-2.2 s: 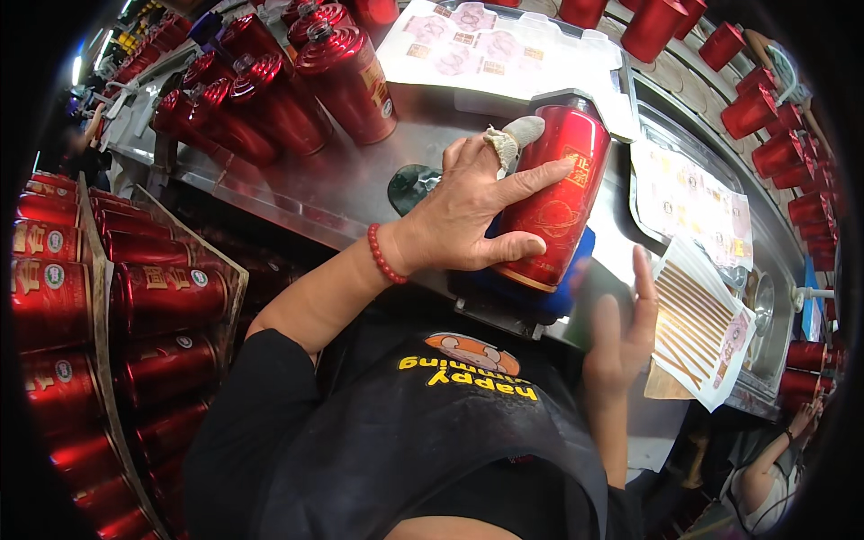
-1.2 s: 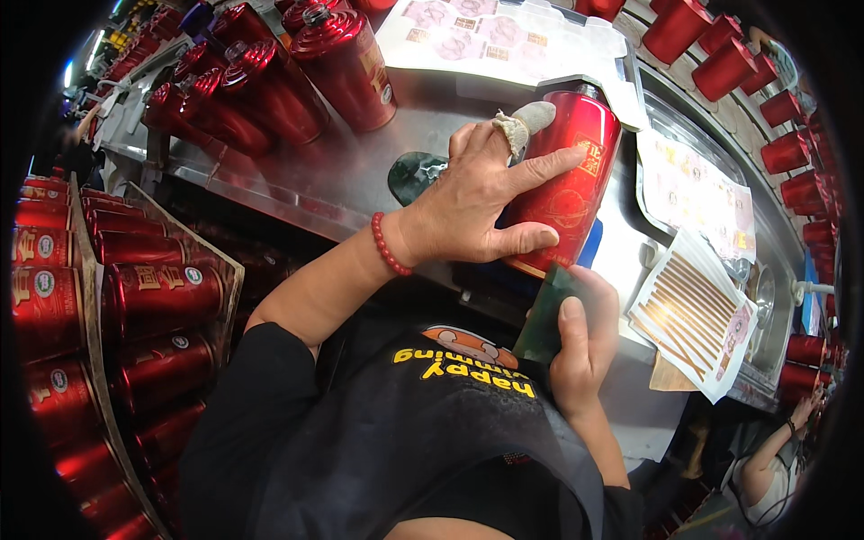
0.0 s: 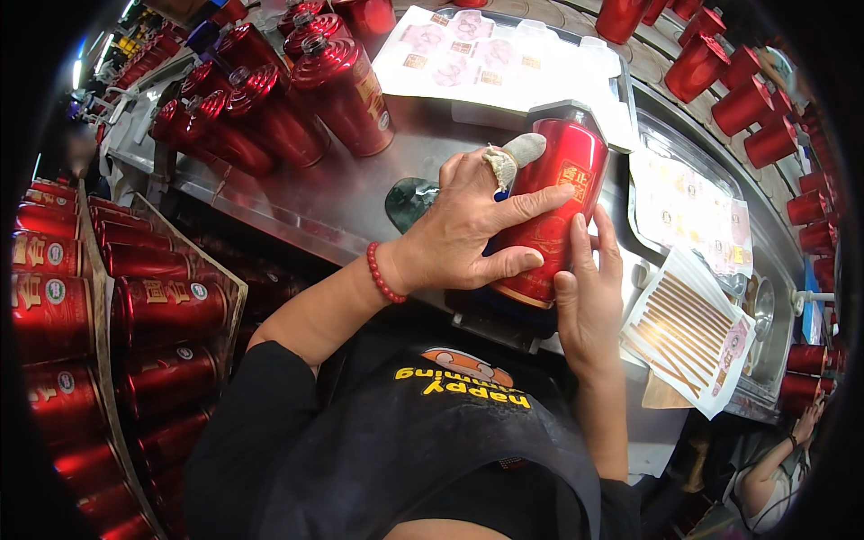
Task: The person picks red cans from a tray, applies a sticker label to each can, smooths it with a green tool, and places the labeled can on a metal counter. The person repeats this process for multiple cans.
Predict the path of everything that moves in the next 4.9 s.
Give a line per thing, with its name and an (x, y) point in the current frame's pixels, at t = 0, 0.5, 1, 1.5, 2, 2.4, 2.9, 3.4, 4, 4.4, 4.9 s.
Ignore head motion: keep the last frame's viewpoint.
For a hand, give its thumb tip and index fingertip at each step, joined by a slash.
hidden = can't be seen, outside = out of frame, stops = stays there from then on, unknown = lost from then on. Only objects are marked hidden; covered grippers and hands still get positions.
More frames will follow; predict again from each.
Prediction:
green scraper card: hidden (601, 221) (601, 196) (582, 257) (588, 251) (583, 263) (540, 337) (590, 274) (600, 252) (566, 324) (572, 293)
left hand: (541, 265)/(563, 193) (536, 265)/(556, 169) (527, 273)/(512, 157) (515, 315)/(507, 199) (511, 311)/(498, 194) (511, 296)/(494, 198) (515, 287)/(504, 197) (545, 258)/(506, 162) (526, 303)/(515, 206) (506, 301)/(495, 208) (509, 317)/(528, 246)
right hand: (553, 268)/(572, 216) (591, 236)/(608, 210) (594, 196)/(600, 181) (593, 233)/(587, 231) (598, 232)/(597, 231) (576, 268)/(588, 246) (549, 292)/(556, 270) (607, 250)/(607, 239) (594, 248)/(603, 229) (548, 323)/(559, 305) (579, 271)/(584, 266)

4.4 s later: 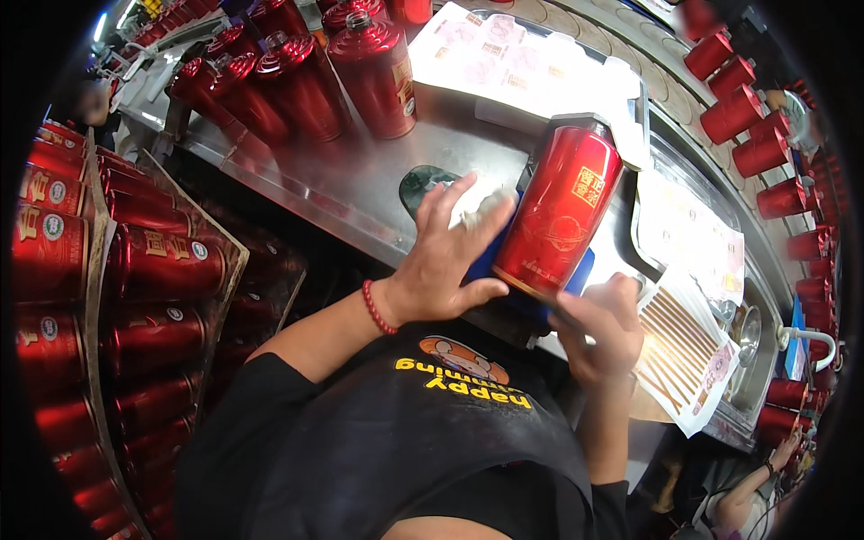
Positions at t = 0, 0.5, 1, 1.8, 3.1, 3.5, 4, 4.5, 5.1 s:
green scraper card: (567, 319) (572, 292) (599, 286) (569, 271) (600, 214) (603, 257) (600, 259) hidden hidden
dark green rounded scraper: (423, 186) (423, 186) (423, 186) (433, 188) (557, 182) (512, 207) (491, 219) (411, 183) (415, 183)
gold-lettered sticker label: hidden hidden hidden hidden hidden hidden hidden (723, 265) (714, 282)
left hand: (511, 291)/(510, 199) (513, 306)/(537, 240) (537, 341)/(557, 319) (434, 206)/(428, 173) (563, 157)/(563, 150) (526, 183)/(525, 179) (490, 191)/(494, 185) (417, 160)/(415, 154) (470, 208)/(473, 182)
right hand: (548, 316)/(563, 298) (582, 271)/(585, 268) (609, 274)/(610, 266) (563, 271)/(570, 253) (609, 197)/(616, 179) (617, 243)/(622, 224) (594, 258)/(610, 233) (702, 294)/(692, 287) (730, 289)/(730, 296)

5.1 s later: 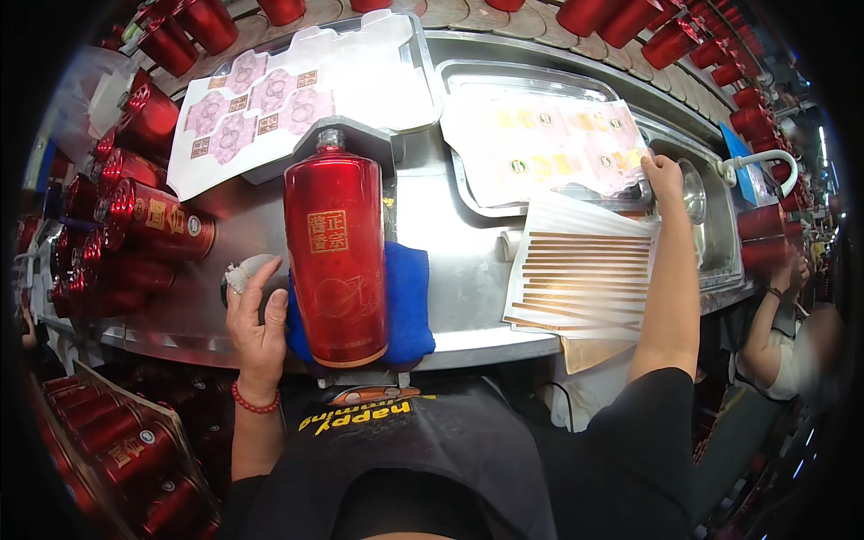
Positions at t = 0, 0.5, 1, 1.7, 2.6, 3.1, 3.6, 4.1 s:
gold-lettered sticker label: (618, 162) (617, 94) (571, 111) (426, 280) (351, 249) (360, 246) (350, 248) (353, 240)
left hand: (282, 290)/(275, 261) (298, 320)/(289, 268) (359, 336)/(307, 266) (382, 337)/(311, 249) (350, 321)/(336, 247) unknown
right hand: (640, 160)/(644, 167) (644, 81)/(649, 78) (578, 77)/(582, 76) (446, 218)/(473, 196) (349, 183)/(364, 173) (351, 176)/(369, 169) (364, 239)/(354, 185) (377, 249)/(371, 187)

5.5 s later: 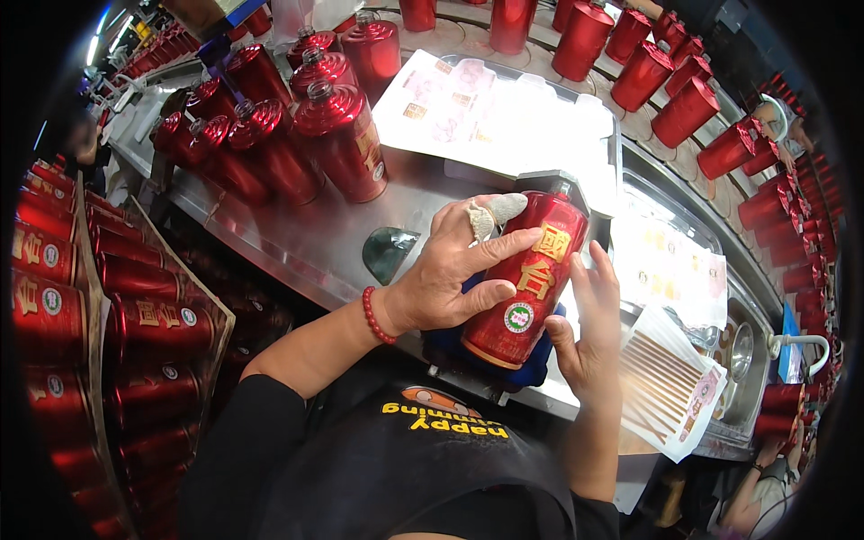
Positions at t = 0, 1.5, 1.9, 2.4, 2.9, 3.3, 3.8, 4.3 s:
green scraper card: hidden hidden hidden hidden (605, 204) (598, 214) (554, 267) (510, 333)
left hand: (517, 295)/(538, 236) (533, 280)/(551, 225) (528, 280)/(557, 240) (540, 287)/(567, 254) (540, 286)/(567, 256) (532, 283)/(559, 244) (492, 372)/(487, 263) (492, 358)/(487, 261)
right hand: (537, 317)/(569, 255) (544, 295)/(564, 242) (545, 301)/(565, 245) (607, 246)/(613, 195) (599, 191)/(607, 182) (589, 215)/(594, 197) (543, 273)/(546, 257) (519, 343)/(514, 333)

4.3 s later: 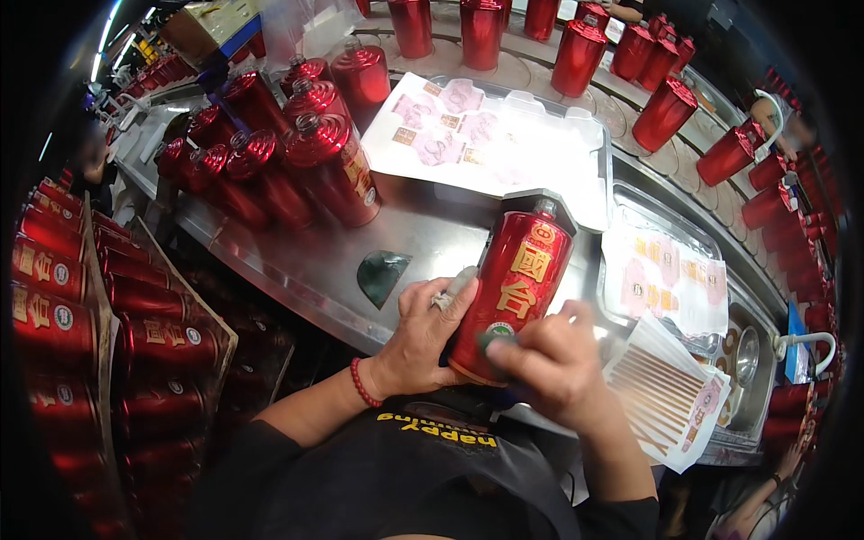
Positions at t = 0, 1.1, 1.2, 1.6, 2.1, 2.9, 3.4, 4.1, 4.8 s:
green scraper card: (497, 351) (552, 344) (558, 339) (536, 372) (522, 339) (531, 369) stops
left hand: (484, 376)/(476, 280) (484, 375)/(475, 274) (484, 373)/(481, 275) (487, 362)/(483, 269) (498, 368)/(490, 279) (479, 383)/(498, 344) (489, 354)/(525, 298) (508, 294)/(540, 250) (520, 314)/(556, 282)
right hand: (508, 361)/(500, 351) (563, 329)/(565, 327) (548, 336)/(564, 329) (544, 366)/(558, 348) (529, 318)/(542, 296) (539, 353)/(549, 339) (529, 355)/(542, 344) (523, 360)/(538, 346) (522, 356)/(536, 342)

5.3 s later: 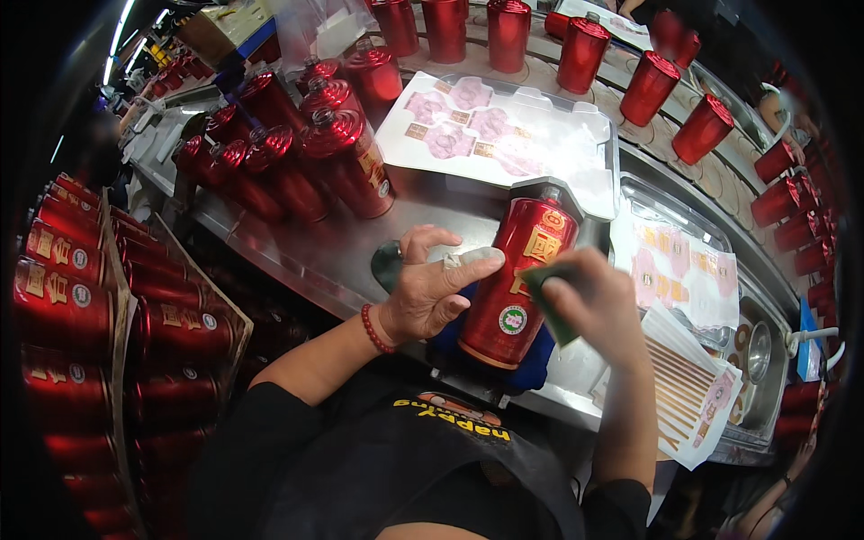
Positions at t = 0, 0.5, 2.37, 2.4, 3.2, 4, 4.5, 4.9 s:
red metallic bottle: (520, 281) (520, 281) (520, 281) (520, 281) (519, 274) (519, 275) (516, 266) (554, 263)
green scraper card: (553, 300) hidden (583, 315) (583, 315) (506, 347) (528, 352) (502, 347) (596, 345)
left hand: (474, 306)/(495, 259) (400, 269)/(383, 234) (522, 336)/(552, 301) (515, 352)/(544, 316) (487, 354)/(477, 267) (500, 351)/(483, 259) (497, 360)/(481, 261) (589, 177)/(584, 201)
right hand: (550, 285)/(554, 265) (499, 332)/(493, 322) (587, 301)/(587, 299) (587, 302)/(586, 300) (502, 360)/(511, 337) (532, 338)/(545, 325) (501, 327)/(511, 321) (611, 330)/(610, 294)

